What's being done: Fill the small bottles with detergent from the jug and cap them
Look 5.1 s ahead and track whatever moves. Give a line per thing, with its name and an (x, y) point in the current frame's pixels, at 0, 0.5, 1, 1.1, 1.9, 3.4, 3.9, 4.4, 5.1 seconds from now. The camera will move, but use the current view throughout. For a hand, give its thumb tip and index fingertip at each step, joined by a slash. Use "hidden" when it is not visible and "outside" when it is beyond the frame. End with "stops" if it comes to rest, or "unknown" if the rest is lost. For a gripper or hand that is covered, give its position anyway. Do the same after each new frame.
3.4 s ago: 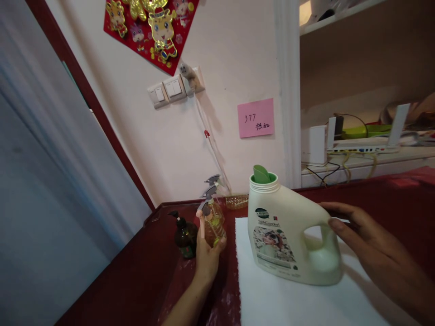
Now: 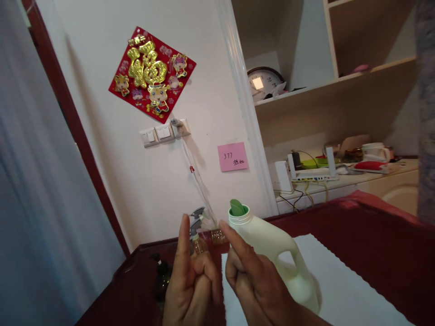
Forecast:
clear spray bottle with grey head and pink trigger: (198, 247) (198, 247) (198, 247) (198, 247) (198, 247) (198, 247) (198, 247) (205, 266) (206, 278)
left hand: (209, 260)/(179, 219) (191, 228)/(153, 192) (190, 213)/(168, 181) (188, 207)/(167, 175) (187, 206)/(173, 182) (189, 206)/(172, 182) (170, 273)/(153, 251) (204, 282)/(180, 266) (210, 288)/(197, 270)
right hand: (231, 265)/(223, 225) (205, 231)/(212, 177) (199, 212)/(200, 173) (195, 207)/(197, 171) (190, 196)/(197, 182) (190, 204)/(197, 179) (275, 239)/(260, 223) (301, 233)/(288, 220) (288, 253)/(275, 231)

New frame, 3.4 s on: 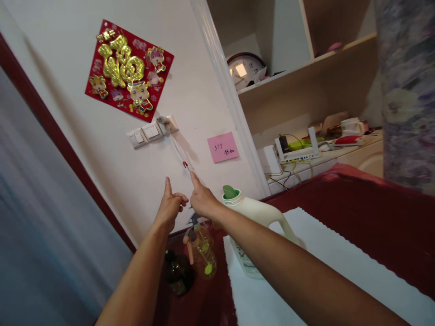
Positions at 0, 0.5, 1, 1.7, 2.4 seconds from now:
clear spray bottle with grey head and pink trigger: (205, 251) (205, 251) (205, 251) (205, 261) (234, 274)
left hand: (185, 199)/(166, 180) (176, 257)/(157, 243) (208, 262)/(185, 253) (214, 265)/(201, 253) (228, 295)/(219, 267)
right hand: (186, 196)/(190, 172) (260, 212)/(249, 201) (280, 202)/(272, 195) (272, 221)/(262, 207) (253, 242)/(245, 235)

